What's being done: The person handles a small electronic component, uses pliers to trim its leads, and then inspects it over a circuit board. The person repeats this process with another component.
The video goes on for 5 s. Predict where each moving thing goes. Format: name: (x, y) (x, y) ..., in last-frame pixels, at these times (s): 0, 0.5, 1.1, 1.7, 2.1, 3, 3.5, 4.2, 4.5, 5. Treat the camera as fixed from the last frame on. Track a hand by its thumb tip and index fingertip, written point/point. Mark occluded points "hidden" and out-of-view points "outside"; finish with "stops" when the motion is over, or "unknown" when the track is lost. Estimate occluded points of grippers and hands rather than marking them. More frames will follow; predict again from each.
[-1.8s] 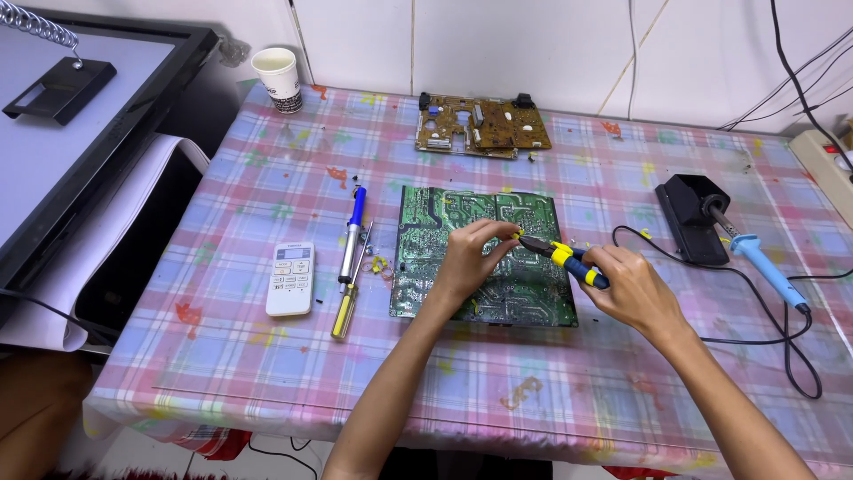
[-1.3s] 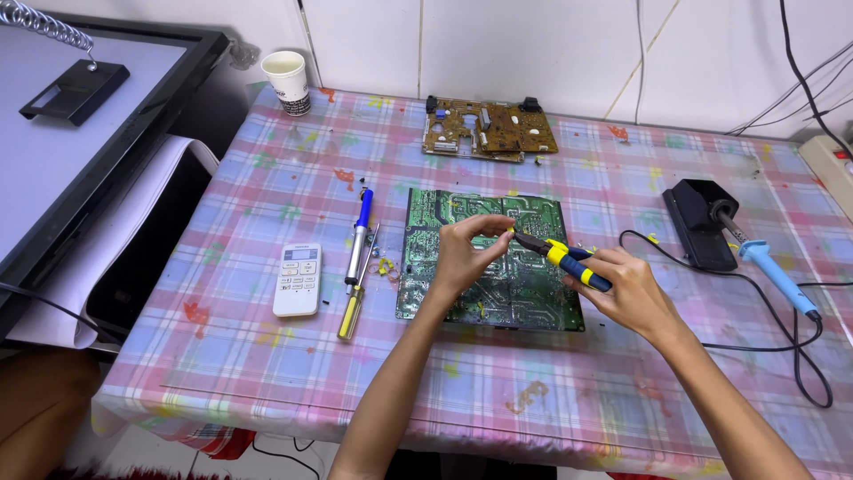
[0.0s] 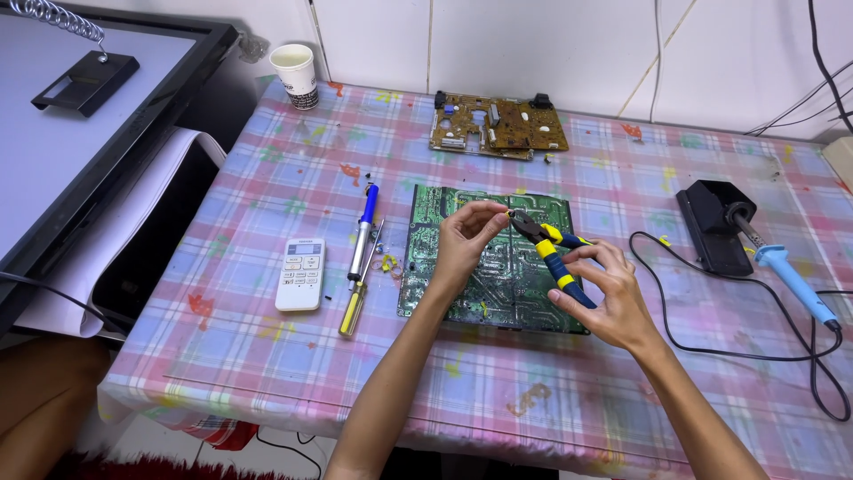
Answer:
right hand: (551, 293)/(559, 278) (548, 291)/(552, 279) (548, 292)/(550, 280) (552, 293)/(557, 276) (554, 290)/(558, 274) (556, 287)/(566, 279) (571, 288)/(577, 274) (584, 299)/(591, 281) (581, 293)/(586, 275) (544, 285)/(550, 274)

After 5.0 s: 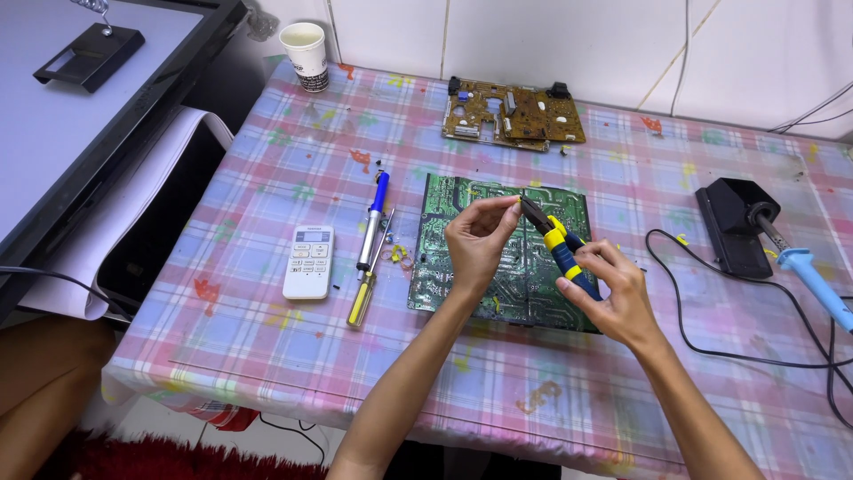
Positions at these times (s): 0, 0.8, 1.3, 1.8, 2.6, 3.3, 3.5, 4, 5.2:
blue and yellow pliers: (556, 237) (575, 242) (579, 234) (580, 234) (574, 237) (571, 237) (570, 236) (616, 225) (623, 241)
small yellow component: (520, 199) (530, 205) (534, 208) (532, 206) (529, 205) (530, 204) (529, 207) (514, 195) (560, 231)
left hand: (519, 208)/(516, 198) (528, 211)/(527, 205) (530, 216)/(532, 209) (529, 217)/(528, 208) (527, 217)/(526, 208) (530, 215)/(530, 204) (528, 215)/(528, 205) (515, 206)/(511, 192) (553, 230)/(561, 226)
right hand: (560, 281)/(566, 270) (586, 293)/(591, 279) (588, 290)/(601, 272) (590, 287)/(600, 269) (588, 286)/(619, 245) (573, 278)/(582, 238) (576, 277)/(583, 245) (604, 245)/(629, 222) (566, 231)/(566, 230)

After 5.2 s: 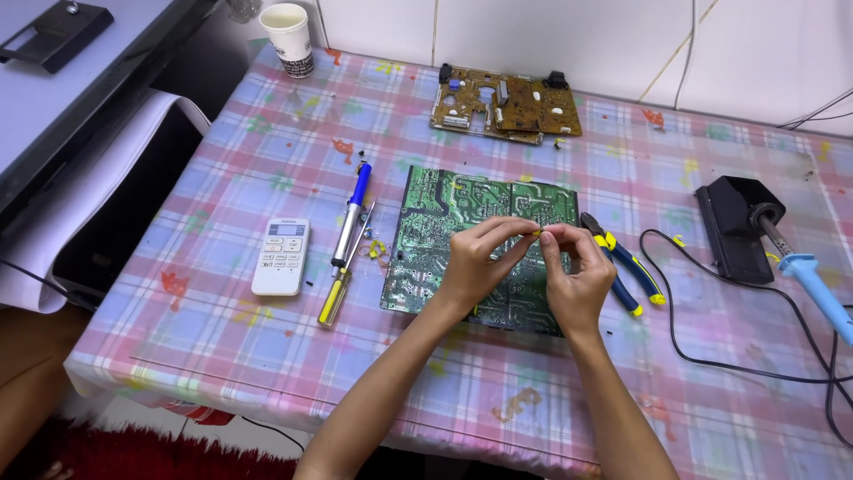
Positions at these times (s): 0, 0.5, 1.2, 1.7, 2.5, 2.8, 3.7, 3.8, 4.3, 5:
small yellow component: hidden hidden hidden hidden (565, 226) (584, 214) (582, 218) (585, 218) (573, 217) (552, 228)
left hand: (532, 230)/(540, 226) (533, 237)/(539, 229) (532, 232)/(536, 223) (523, 223)/(530, 216) (525, 224)/(526, 216) (512, 221)/(520, 209) (490, 195)/(477, 173) (494, 200)/(477, 174) (502, 216)/(491, 191) (496, 226)/(477, 197)
right hand: (546, 232)/(547, 230) (543, 234)/(547, 230) (552, 236)/(550, 231) (598, 222)/(609, 208) (571, 229)/(573, 225) (587, 221)/(593, 214) (586, 224)/(591, 218) (589, 224)/(594, 218) (574, 227)/(575, 216) (557, 232)/(556, 220)

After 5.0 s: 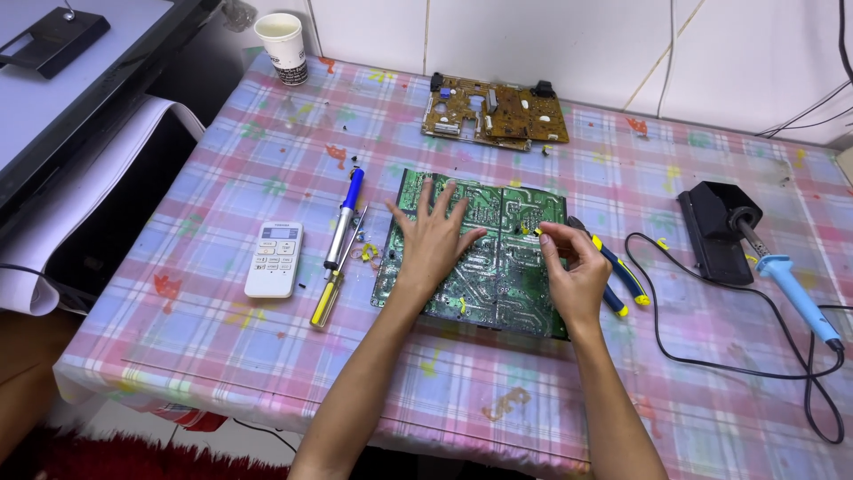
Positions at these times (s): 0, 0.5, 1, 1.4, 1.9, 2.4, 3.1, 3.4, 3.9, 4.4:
small yellow component: (538, 231) (529, 238) (533, 240) (536, 243) (531, 240) (532, 240) (530, 245) (531, 232) (522, 245) (537, 241)
left hand: (486, 230)/(467, 202) (523, 242)/(527, 233) (524, 238)/(531, 238) (526, 239)/(532, 243) (525, 238)/(525, 234) (527, 240)/(526, 236) (523, 236)/(530, 233) (519, 234)/(524, 229) (521, 237)/(529, 218) (523, 241)/(534, 240)
right hand: (543, 235)/(542, 223) (535, 239)/(543, 223) (536, 243)/(543, 222) (541, 238)/(547, 221) (539, 239)/(535, 235) (542, 239)/(536, 246) (527, 245)/(534, 231) (539, 234)/(540, 229) (521, 260)/(523, 248) (546, 246)/(544, 235)

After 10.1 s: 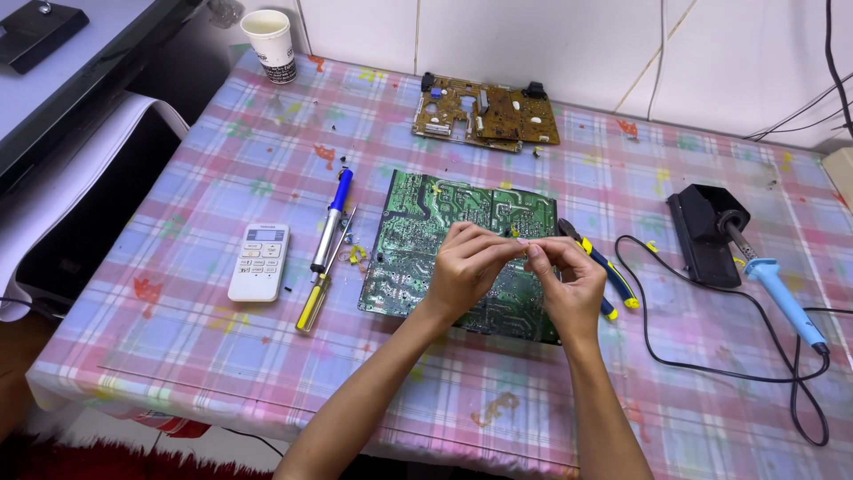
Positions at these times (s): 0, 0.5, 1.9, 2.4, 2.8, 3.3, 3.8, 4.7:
right hand: (531, 245)/(526, 245) (531, 246)/(526, 249) (519, 241)/(512, 236) (522, 241)/(514, 239) (523, 245)/(521, 246) (522, 246)/(520, 243) (529, 245)/(523, 245) (513, 261)/(533, 248)

